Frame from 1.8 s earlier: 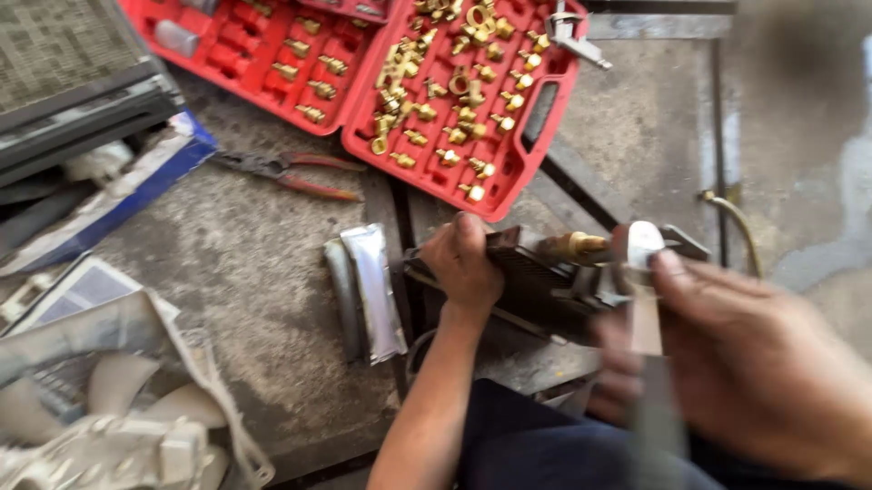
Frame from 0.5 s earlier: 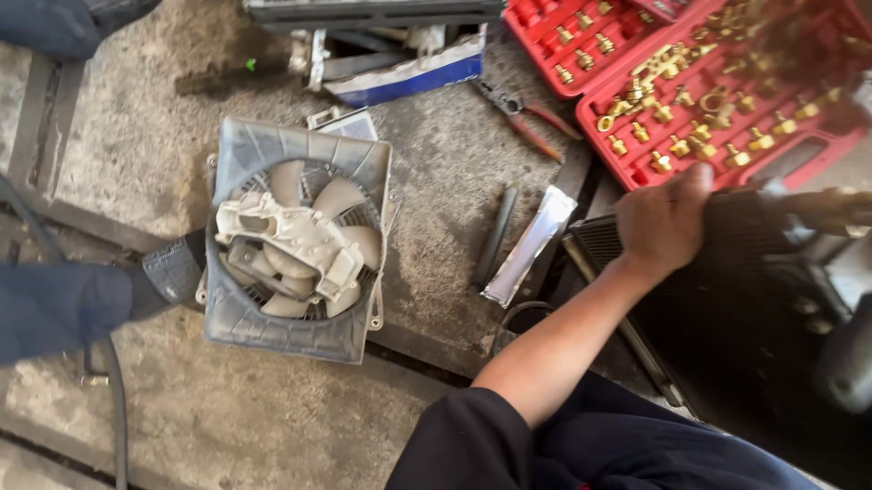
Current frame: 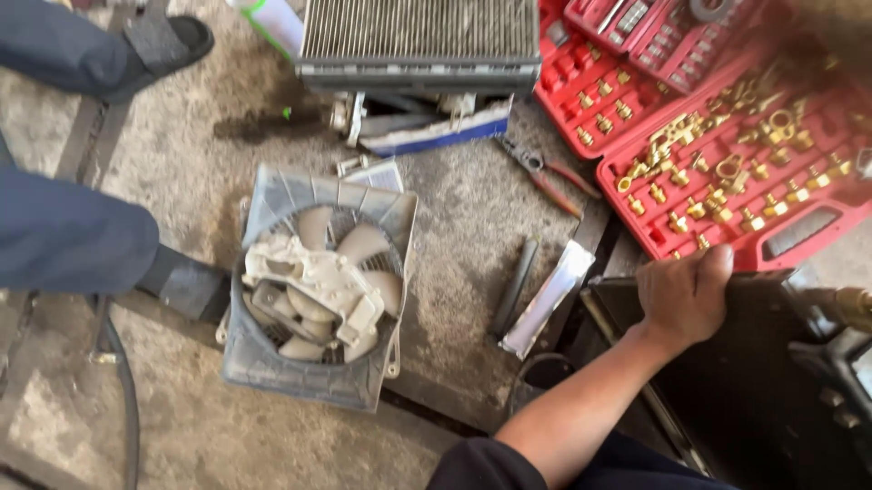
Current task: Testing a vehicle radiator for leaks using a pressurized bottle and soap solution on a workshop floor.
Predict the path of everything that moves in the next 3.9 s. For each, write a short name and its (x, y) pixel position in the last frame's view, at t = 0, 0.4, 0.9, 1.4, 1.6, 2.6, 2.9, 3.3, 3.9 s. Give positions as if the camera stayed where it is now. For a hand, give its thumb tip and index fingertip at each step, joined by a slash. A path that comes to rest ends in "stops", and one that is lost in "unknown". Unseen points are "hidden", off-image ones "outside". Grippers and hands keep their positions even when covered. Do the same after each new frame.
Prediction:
black finned radiator with metal brackets: (749, 381) (739, 378) (769, 396) (859, 461) outside (846, 405) hidden hidden hidden
ratchet wrench with dark handle: hidden hidden outside outside outside (812, 332) (818, 371) (842, 346) outside
brass adapter fitting: (845, 305) (845, 305) (845, 305) (845, 305) (845, 305) (766, 321) hidden hidden hidden
left hand: (723, 253)/(717, 282) (706, 253)/(709, 269) (705, 259)/(700, 286) (707, 265)/(720, 290) (691, 248)/(691, 285) (765, 350)/(771, 312) (738, 373)/(740, 335) (686, 373)/(681, 351) unknown

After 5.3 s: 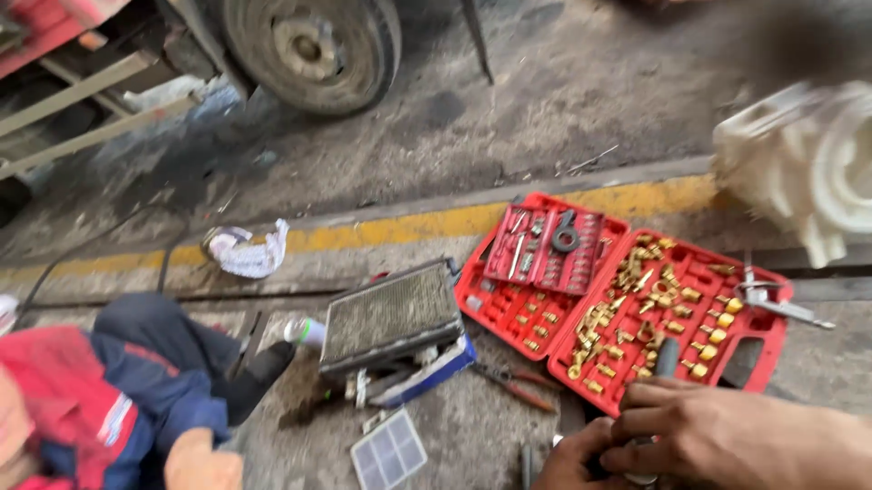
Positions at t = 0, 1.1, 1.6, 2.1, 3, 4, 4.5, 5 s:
ratchet wrench with dark handle: (661, 381) (697, 402) (671, 393) (697, 427) (675, 382) (665, 450) (668, 462) (666, 477)
right hand: outside/(611, 468) outside/(627, 464) (681, 484)/(622, 470) outside/(642, 472) (684, 487)/(613, 455) outside/(612, 424) outside/(613, 436) outside/(621, 441)

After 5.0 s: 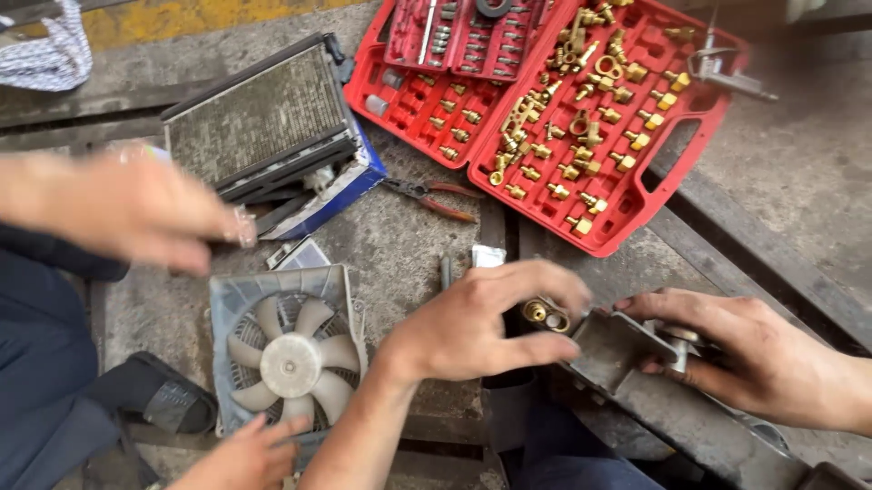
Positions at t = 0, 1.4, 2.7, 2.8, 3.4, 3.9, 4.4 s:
black finned radiator with metal brackets: (681, 419) (751, 383) outside (731, 483) (689, 443) (679, 383) (698, 409)
ratchet wrench with dark handle: (684, 340) (784, 327) (733, 393) (722, 390) (706, 365) (727, 329) (731, 342)
brass adapter fitting: (541, 314) (573, 296) (573, 361) (564, 363) (555, 341) (390, 253) hidden
left hand: (581, 356)/(571, 305) (621, 346)/(623, 284) (600, 410)/(600, 342) (585, 398)/(595, 362) (588, 380)/(575, 340) (381, 244)/(395, 238) (282, 187)/(275, 192)
right hand: (672, 368)/(635, 302) (752, 330)/(746, 266) (703, 424)/(657, 360) (691, 417)/(651, 354) (682, 388)/(653, 330) (690, 350)/(672, 306) (700, 367)/(689, 308)

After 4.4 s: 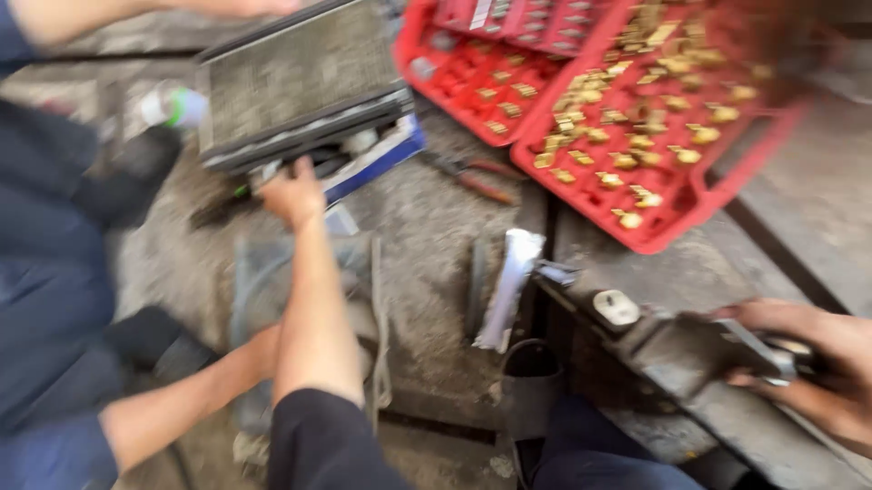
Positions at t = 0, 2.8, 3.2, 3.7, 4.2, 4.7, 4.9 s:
black finned radiator with metal brackets: (736, 422) (495, 173) (447, 191) (434, 180) (434, 194) (423, 224) (425, 227)
ratchet wrench with dark handle: (788, 357) (706, 242) stops
left hand: (301, 159)/(293, 163) (164, 210)/(128, 176) (146, 213)/(159, 158) (139, 203)/(150, 174) (136, 211)/(210, 182) (153, 239)/(200, 208) (173, 237)/(206, 219)
right hand: (740, 379)/(736, 317) (731, 203)/(709, 190) (589, 205)/(581, 178) (561, 204)/(549, 170) (567, 190)/(561, 174) (562, 187)/(556, 168) (554, 182)/(550, 164)

